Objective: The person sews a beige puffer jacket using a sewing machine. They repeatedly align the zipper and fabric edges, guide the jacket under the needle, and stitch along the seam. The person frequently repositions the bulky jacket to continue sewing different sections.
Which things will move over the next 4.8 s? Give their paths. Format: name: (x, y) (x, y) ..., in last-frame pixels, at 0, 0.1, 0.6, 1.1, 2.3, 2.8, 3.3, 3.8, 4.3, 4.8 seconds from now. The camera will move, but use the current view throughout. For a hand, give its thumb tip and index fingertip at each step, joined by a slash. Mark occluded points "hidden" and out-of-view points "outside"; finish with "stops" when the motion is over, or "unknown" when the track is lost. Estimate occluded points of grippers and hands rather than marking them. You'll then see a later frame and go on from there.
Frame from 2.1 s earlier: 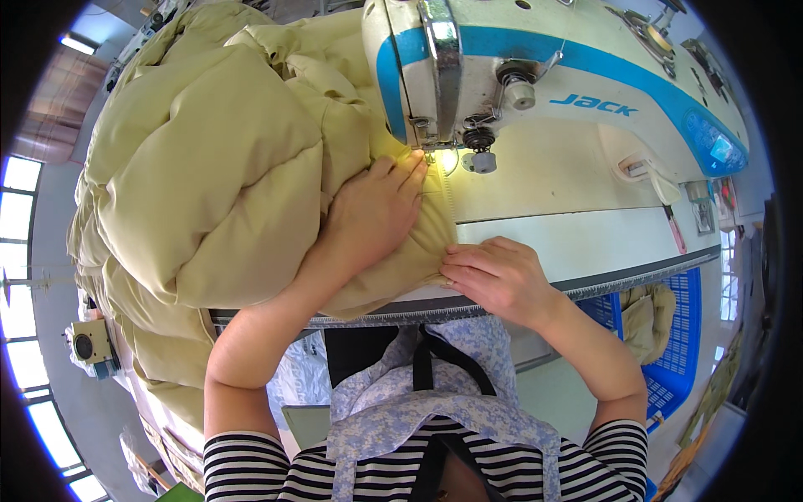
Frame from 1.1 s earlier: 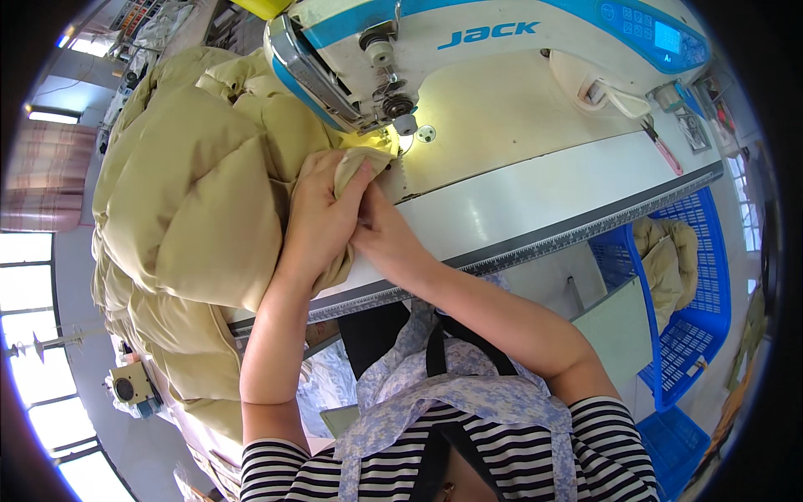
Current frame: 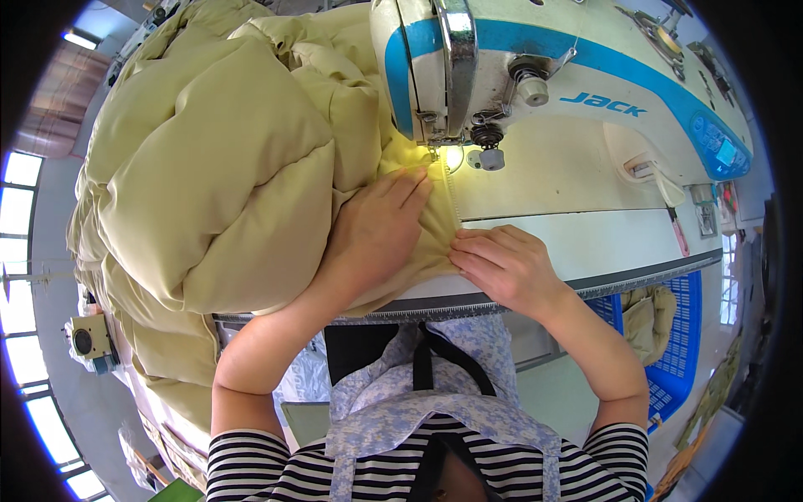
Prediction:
beige puffer jacket: (238, 176) (242, 176) (243, 164) (244, 164) (247, 155) (243, 163) (241, 164) (247, 159) (244, 153) (237, 158)
left hand: (403, 221)/(425, 180) (407, 222)/(429, 180) (405, 202)/(428, 160) (408, 203)/(427, 164) (400, 184)/(421, 150) (414, 186)/(434, 154) (409, 233)/(429, 194) (409, 219)/(428, 181) (409, 188)/(426, 155) (416, 167)/(422, 146)
right hand: (464, 266)/(460, 256) (468, 267)/(460, 255) (466, 252)/(460, 237) (467, 255)/(458, 243) (464, 240)/(457, 230) (460, 223)/(451, 213) (468, 220)/(462, 212) (466, 208)/(458, 203) (460, 186)/(454, 173) (461, 176)/(451, 152)

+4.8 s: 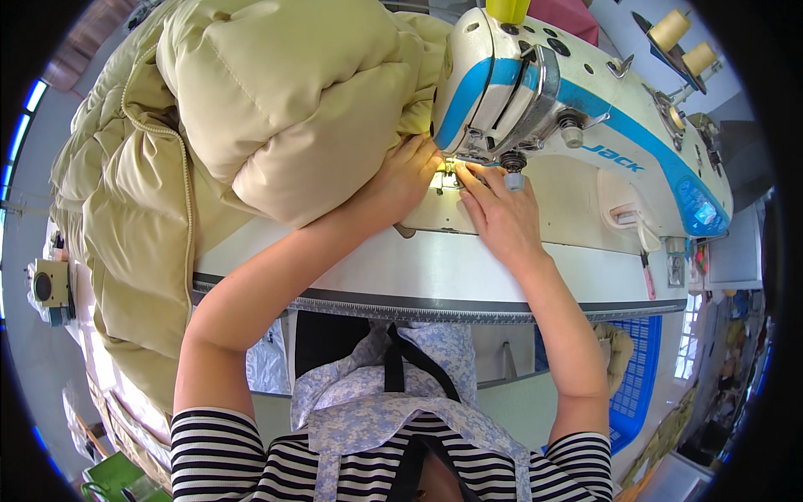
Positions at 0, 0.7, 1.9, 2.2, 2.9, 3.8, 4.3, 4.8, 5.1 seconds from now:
beige puffer jacket: (257, 125) (193, 166) (229, 172) (241, 179) (269, 150) (237, 187) (183, 137) (384, 234) (351, 191)
left hand: (423, 177)/(433, 159) (326, 239)/(322, 245) (369, 211)/(380, 168) (400, 230)/(477, 156) (210, 160)/(237, 158) (144, 62)/(161, 54) (268, 45)/(273, 46) (366, 96)/(364, 93) (439, 198)/(427, 184)
right hand: (465, 194)/(460, 170) (454, 244)/(461, 195) (439, 149)/(380, 141) (447, 124)/(375, 108) (243, 294)/(258, 288) (252, 335)/(251, 309) (310, 359)/(297, 331) (406, 268)/(432, 234) (386, 368)/(388, 365)

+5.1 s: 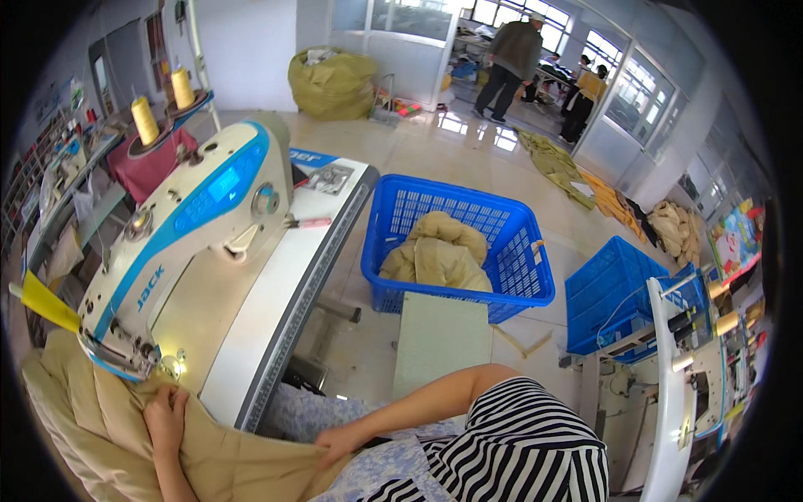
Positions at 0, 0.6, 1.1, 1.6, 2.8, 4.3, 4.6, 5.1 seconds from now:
beige puffer jacket: (163, 439) (166, 453) (161, 462) (164, 461) (162, 459) (174, 464) (165, 460) (155, 464)
left hand: (190, 389)/(180, 390) (223, 381)/(220, 377) (195, 388)/(194, 387) (192, 408)/(184, 386) (191, 405)/(173, 380) (186, 401)/(168, 375) (187, 434)/(172, 404) (221, 418)/(210, 424)
right hand: (310, 477)/(318, 473) (261, 451)/(256, 444) (195, 382)/(201, 375) (187, 370)/(195, 364) (208, 371)/(189, 373) (200, 376)/(198, 374) (278, 458)/(300, 459) outside/(302, 493)

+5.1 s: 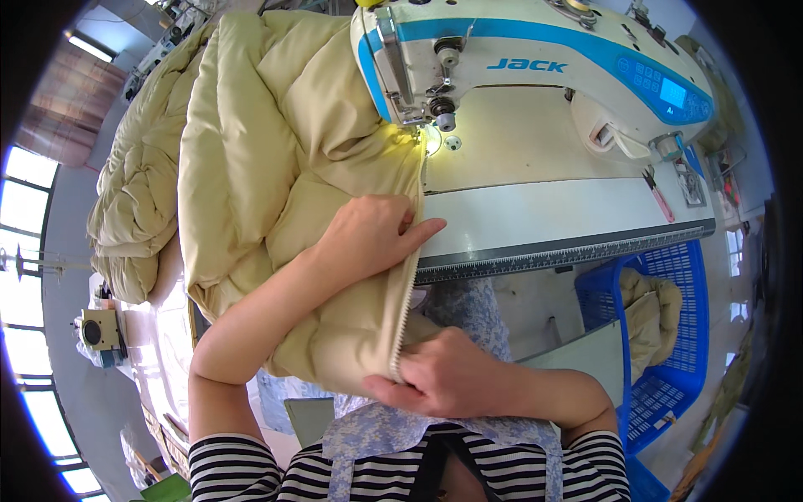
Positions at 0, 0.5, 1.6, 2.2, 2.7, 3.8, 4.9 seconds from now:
beige puffer jacket: (299, 201) (304, 181) (307, 182) (308, 183) (308, 183) (307, 176) (313, 176)
left hand: (421, 231)/(400, 221) (381, 178)/(377, 173) (405, 189)/(411, 176) (404, 187)/(412, 169) (392, 175)/(411, 155) (390, 183)/(410, 164) (379, 163)/(403, 143)
right hand: (372, 386)/(404, 379) (395, 209)/(414, 177) (447, 240)/(441, 232) (454, 234)/(448, 227) (445, 214)/(441, 206) (457, 207)/(448, 199) (453, 192)/(446, 177)

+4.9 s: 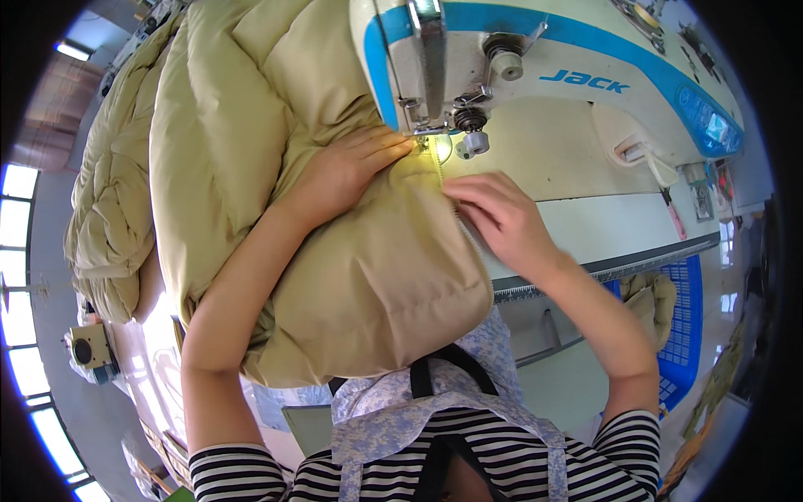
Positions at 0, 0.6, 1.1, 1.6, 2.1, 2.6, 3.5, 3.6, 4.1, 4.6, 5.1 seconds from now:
beige puffer jacket: (301, 188) (284, 205) (296, 216) (281, 222) (278, 219) (285, 213) (296, 199) (296, 194) (290, 200) (288, 190) (290, 185)
left hand: (378, 168)/(406, 145) (242, 203)/(219, 180) (340, 245)/(332, 217) (353, 200)/(349, 187) (338, 223)/(334, 185) (393, 228)/(389, 214) (400, 184)/(399, 170) (416, 217)/(411, 203) (418, 191)/(422, 182) (404, 191)/(422, 167) (401, 196)/(419, 169)
right hand: (466, 209)/(459, 190) (442, 353)/(439, 354) (448, 289)/(445, 277) (451, 303)/(436, 290) (432, 348)/(423, 351) (390, 356)/(396, 343) (357, 219)/(351, 217) (379, 262)/(371, 259) (451, 264)/(444, 256) (454, 269)/(448, 260) (459, 271)/(451, 261)

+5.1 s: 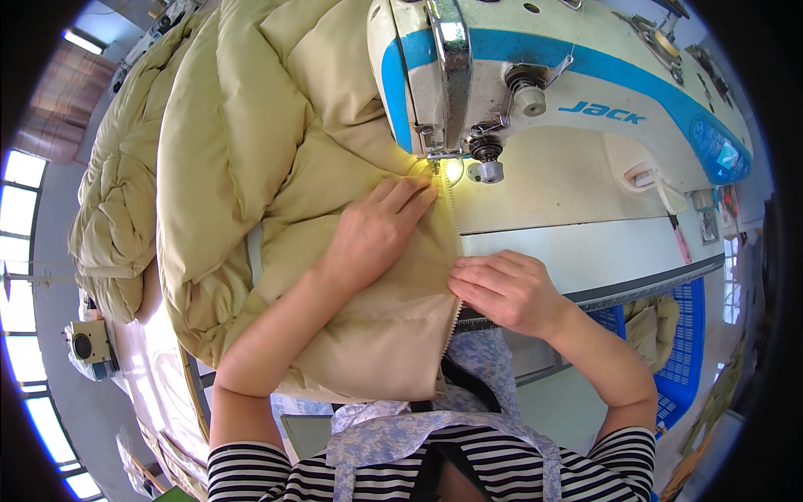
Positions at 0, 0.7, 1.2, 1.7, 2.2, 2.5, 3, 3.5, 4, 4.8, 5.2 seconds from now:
beige puffer jacket: (299, 201) (304, 188) (301, 196) (297, 209) (300, 241) (299, 243) (302, 227) (310, 228) (304, 217) stops
left hand: (410, 216)/(429, 190) (405, 203)/(425, 181) (405, 191)/(423, 171) (403, 177)/(419, 159) (373, 251)/(393, 211) (423, 277)/(423, 258) (403, 238)/(399, 224) (389, 191)/(391, 193) (440, 293)/(437, 280) (436, 271)/(454, 239) (431, 262)/(448, 230)
right hand: (465, 293)/(458, 284) (465, 287)/(462, 278) (467, 277)/(454, 265) (458, 255)/(449, 239) (428, 387)/(423, 394) (421, 405)/(439, 400) (423, 268)/(429, 231) (381, 252)/(368, 236) (466, 283)/(466, 274) (476, 302)/(471, 293) (472, 295)/(468, 285)

